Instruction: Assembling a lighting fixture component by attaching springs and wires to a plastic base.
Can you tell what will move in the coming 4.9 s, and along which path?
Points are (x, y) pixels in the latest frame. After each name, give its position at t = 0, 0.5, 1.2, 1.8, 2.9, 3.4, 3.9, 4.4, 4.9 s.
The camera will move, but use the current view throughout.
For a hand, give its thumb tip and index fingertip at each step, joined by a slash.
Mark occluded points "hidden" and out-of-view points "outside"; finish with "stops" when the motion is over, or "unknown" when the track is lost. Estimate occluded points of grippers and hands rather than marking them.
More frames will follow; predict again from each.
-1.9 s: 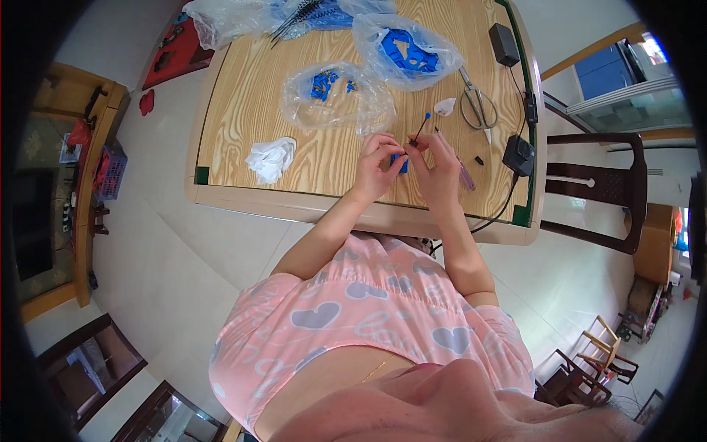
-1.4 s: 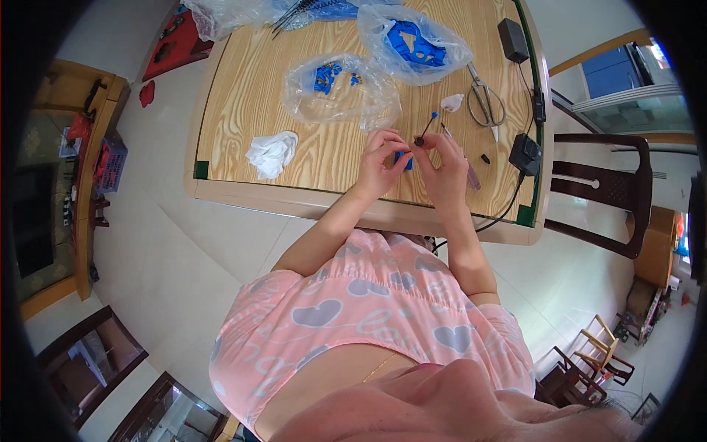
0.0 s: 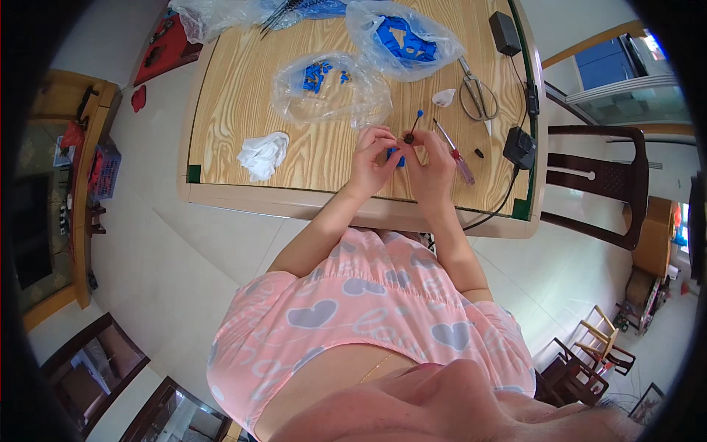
large crumpled white tissue: (263, 155) (263, 155) (263, 155) (263, 155) (263, 155) (263, 155) (274, 148) (275, 157) (276, 161)
left hand: (400, 154)/(395, 147) (400, 153)/(396, 145) (399, 153)/(396, 146) (400, 152)/(396, 146) (397, 140)/(394, 135) (394, 145)/(390, 133) (280, 161)/(278, 150) (317, 160)/(305, 135) (403, 150)/(398, 135)
right hand: (401, 144)/(410, 136) (402, 142)/(412, 135) (402, 143)/(412, 135) (402, 140)/(411, 135) (425, 141)/(423, 129) (434, 160)/(420, 148) (294, 154)/(288, 142) (420, 149)/(428, 135) (407, 138)/(415, 128)

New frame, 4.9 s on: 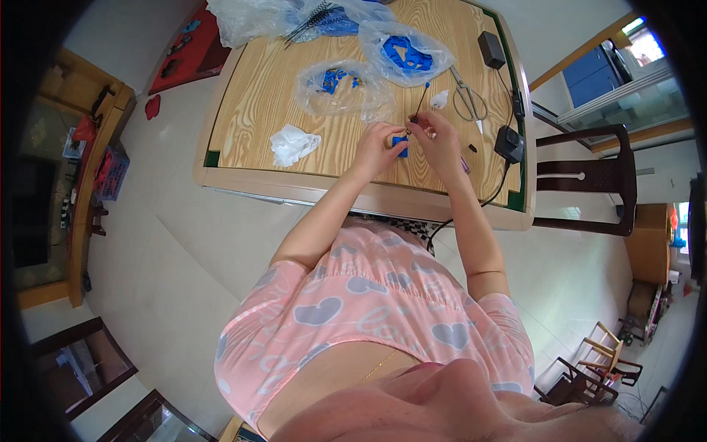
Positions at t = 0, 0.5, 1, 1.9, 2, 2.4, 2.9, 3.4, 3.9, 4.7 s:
blue plastic base with black spring rod: (412, 123) (411, 121) (416, 45) (419, 41) (418, 41) (415, 43) (413, 44) (414, 47) (408, 107) (407, 120)
left hand: (405, 144)/(401, 131) (407, 140)/(402, 130) (402, 98)/(402, 84) (408, 89)/(417, 93) (408, 89)/(417, 93) (407, 90)/(420, 97) (409, 92)/(421, 95) (410, 94)/(422, 97) (402, 122)/(400, 111) (405, 137)/(402, 129)
right hand: (409, 126)/(416, 119) (410, 120)/(415, 114) (417, 23)/(415, 23) (414, 19)/(413, 21) (413, 20)/(413, 21) (409, 21)/(411, 23) (400, 23)/(419, 30) (401, 24)/(419, 33) (413, 104)/(410, 92) (411, 121)/(415, 113)

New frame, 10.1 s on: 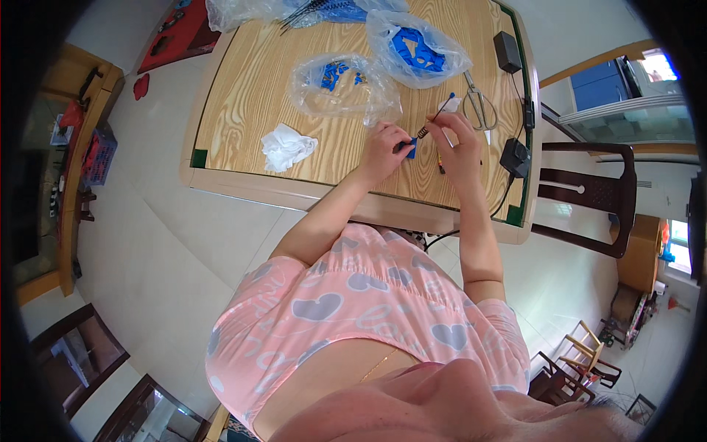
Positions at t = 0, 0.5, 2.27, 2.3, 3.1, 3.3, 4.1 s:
blue plastic base with black spring rod: (421, 134) (424, 132) (426, 131) (427, 131) outside (499, 1) outside
left hand: (410, 147)/(407, 140) (410, 147)/(408, 141) (411, 151)/(409, 140) (412, 151)/(410, 139) (385, 167)/(388, 160) (385, 172)/(387, 164) (369, 159)/(369, 144)
right hand: (431, 127)/(435, 120) (435, 122)/(439, 119) (423, 134)/(434, 132) (423, 134)/(433, 132) outside/(506, 3) (491, 3)/(499, 7) (464, 33)/(456, 24)

